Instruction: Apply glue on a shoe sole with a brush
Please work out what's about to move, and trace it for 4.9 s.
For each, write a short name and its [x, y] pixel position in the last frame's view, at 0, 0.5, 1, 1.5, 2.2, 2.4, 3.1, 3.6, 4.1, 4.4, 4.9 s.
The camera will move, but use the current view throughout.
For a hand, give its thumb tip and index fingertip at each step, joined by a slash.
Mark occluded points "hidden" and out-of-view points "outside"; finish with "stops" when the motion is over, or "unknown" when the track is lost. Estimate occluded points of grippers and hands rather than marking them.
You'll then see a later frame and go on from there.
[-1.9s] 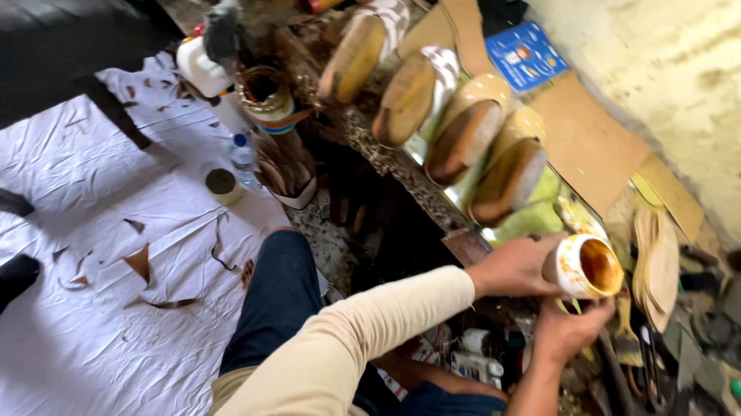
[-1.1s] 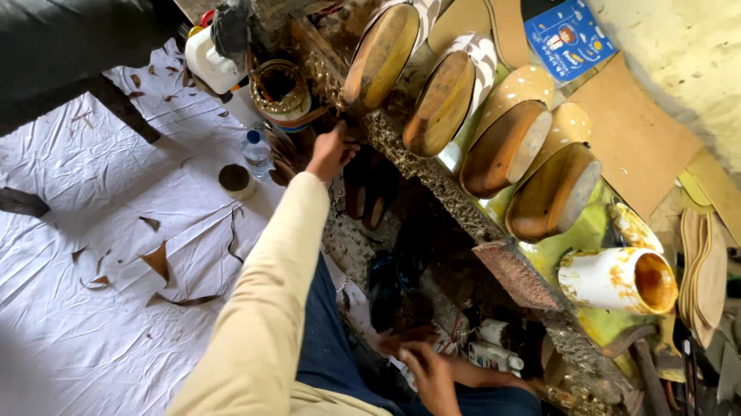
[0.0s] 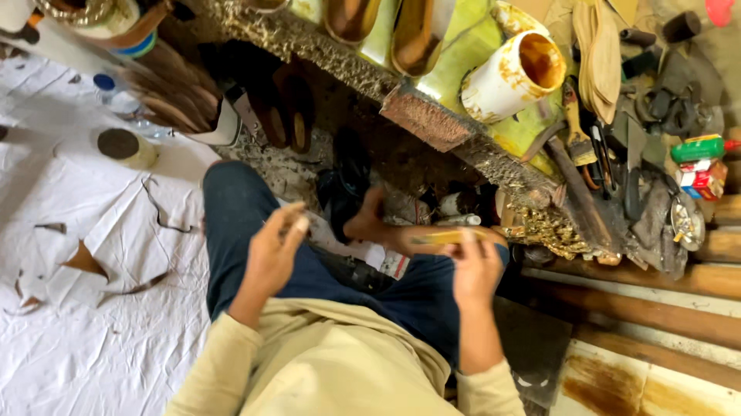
white glue jar: [513, 77] [513, 77] [513, 77] [511, 82] [514, 91] [512, 96] [502, 91] [513, 91] stops
flat wooden stirring stick: [446, 238] [434, 256] [470, 234] [585, 37] [593, 35] [585, 44] [598, 47] [585, 52] [568, 69] [571, 73] [567, 75]
left hand: [303, 223]/[301, 205] [258, 223]/[253, 197] [408, 216]/[400, 175] [512, 120]/[496, 50] [519, 122]/[506, 50] [516, 125]/[508, 52] [515, 127]/[503, 51] [520, 127]/[514, 49] stops
right hand: [464, 234]/[466, 233] [454, 252]/[452, 249] [488, 240]/[488, 232] [577, 40]/[591, 28] [599, 31]/[596, 31] [595, 41]/[589, 43] [602, 48]/[603, 42] [587, 50]/[583, 53] [582, 59]/[576, 61] [588, 57]/[584, 59] [579, 65]/[575, 63]

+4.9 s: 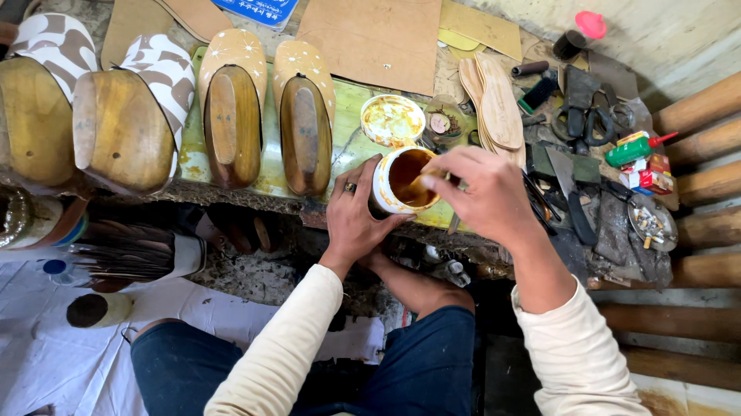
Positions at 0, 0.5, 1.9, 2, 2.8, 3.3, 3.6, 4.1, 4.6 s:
flat wooden stirring stick: [421, 183] [429, 179] [426, 186] [410, 187] [420, 165] [427, 164] [419, 193] [438, 174] [428, 179]
right hand: [427, 172]/[424, 170] [440, 164]/[441, 160] [424, 179]/[423, 181] [418, 179]/[415, 180] [431, 163]/[428, 158] [432, 166]/[429, 168] [421, 190]/[418, 185] [426, 180]/[431, 168] [422, 172]/[418, 174]

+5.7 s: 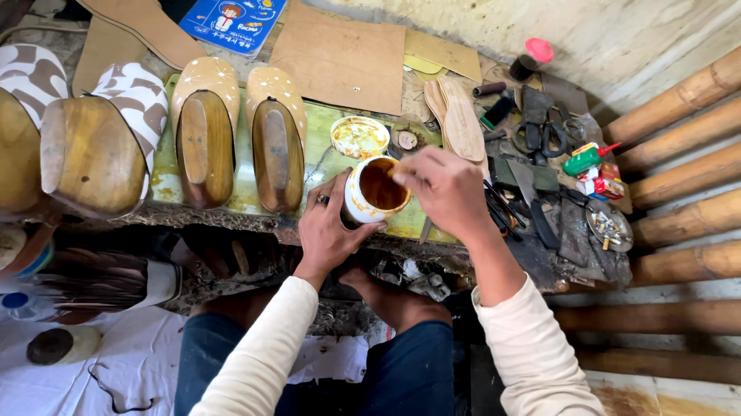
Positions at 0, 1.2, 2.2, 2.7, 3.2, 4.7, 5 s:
flat wooden stirring stick: [397, 174] [428, 175] [427, 181] [397, 215] [348, 263] hidden hidden
left hand: [384, 225]/[347, 172] [383, 222]/[346, 171] [384, 219]/[346, 173] [382, 224]/[338, 170] [274, 320]/[294, 303] [108, 225]/[137, 228] [56, 247]/[120, 231]
right hand: [397, 170]/[398, 176] [465, 171]/[464, 175] [459, 190]/[459, 194] [401, 243]/[406, 239] [351, 323]/[351, 308] [298, 341]/[298, 344] [358, 347]/[366, 356]

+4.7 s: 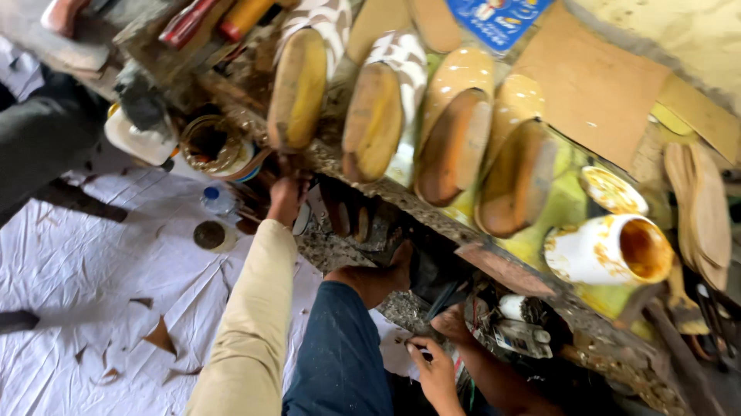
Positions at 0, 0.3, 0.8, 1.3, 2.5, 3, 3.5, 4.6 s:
white glue jar: [608, 251] [608, 251] [608, 251] [608, 251] [608, 251] [608, 251] [608, 251] [655, 260]
brush with red-tipped wooden handle: [681, 300] [681, 300] [681, 300] [681, 300] [681, 300] [681, 300] [685, 293] [705, 371]
left hand: [290, 163]/[310, 175] [257, 171]/[296, 171] [301, 310]/[306, 334] outside/[356, 415] unknown
right hand: [411, 344]/[408, 344] [462, 377]/[465, 389] outside outside outside [740, 368]/outside [676, 324]/[703, 318] [683, 362]/[694, 349]

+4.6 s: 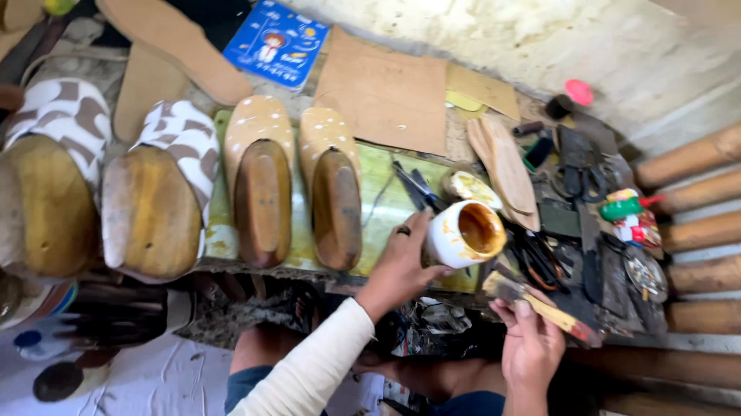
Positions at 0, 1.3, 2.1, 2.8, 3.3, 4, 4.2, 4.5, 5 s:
white glue jar: [465, 235] [469, 255] stops
brush with red-tipped wooden handle: [538, 306] [533, 289] [545, 338] [517, 394] outside [565, 385] [512, 352] [587, 264] [485, 222]
tan star-patterned shoe on wooden last: [331, 188] [350, 309] [431, 397] [415, 398] [385, 371] [353, 405] [344, 398] [340, 375] [352, 383]
left hand: [451, 272]/[429, 209] [267, 353]/[269, 337] outside/[373, 403] outside/[369, 369] [341, 389]/[346, 349] [331, 386]/[360, 360] [330, 391]/[363, 369] [305, 387]/[345, 367] [326, 384]/[347, 356]
right hand: [523, 305]/[528, 290] [502, 265]/[512, 242] [525, 325]/[525, 324] [499, 374]/[480, 373] [467, 411]/[461, 401] [567, 381]/[545, 347] [518, 343]/[496, 339] [562, 265]/[569, 245] [465, 236]/[473, 235]

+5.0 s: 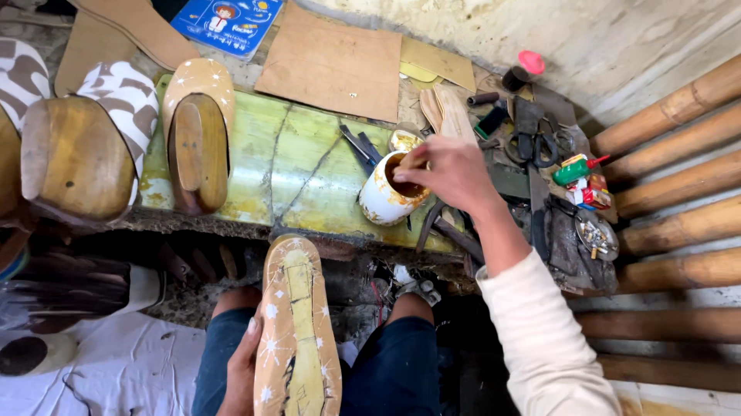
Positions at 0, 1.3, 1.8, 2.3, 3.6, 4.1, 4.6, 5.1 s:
brush with red-tipped wooden handle: [415, 162] [402, 269] [385, 284] [393, 268] [376, 297] [411, 159] [462, 185] [405, 206]
tan star-patterned shoe on wooden last: [298, 329] [317, 338] [317, 344] [316, 352] [301, 360] [300, 357] [297, 334] [289, 271]
left hand: [257, 317]/[285, 296] [299, 318]/[286, 280] [299, 320]/[290, 284] [298, 321]/[296, 286] [296, 324]/[293, 288] [277, 321]/[296, 288] [283, 308]/[254, 275] [300, 269]/[231, 212]
right hand: [393, 174]/[404, 175] [375, 270]/[380, 258] [360, 284]/[366, 271] [368, 272]/[370, 262] [355, 296]/[345, 291] [392, 164]/[396, 171] [452, 195]/[459, 191] [380, 208]/[378, 198]

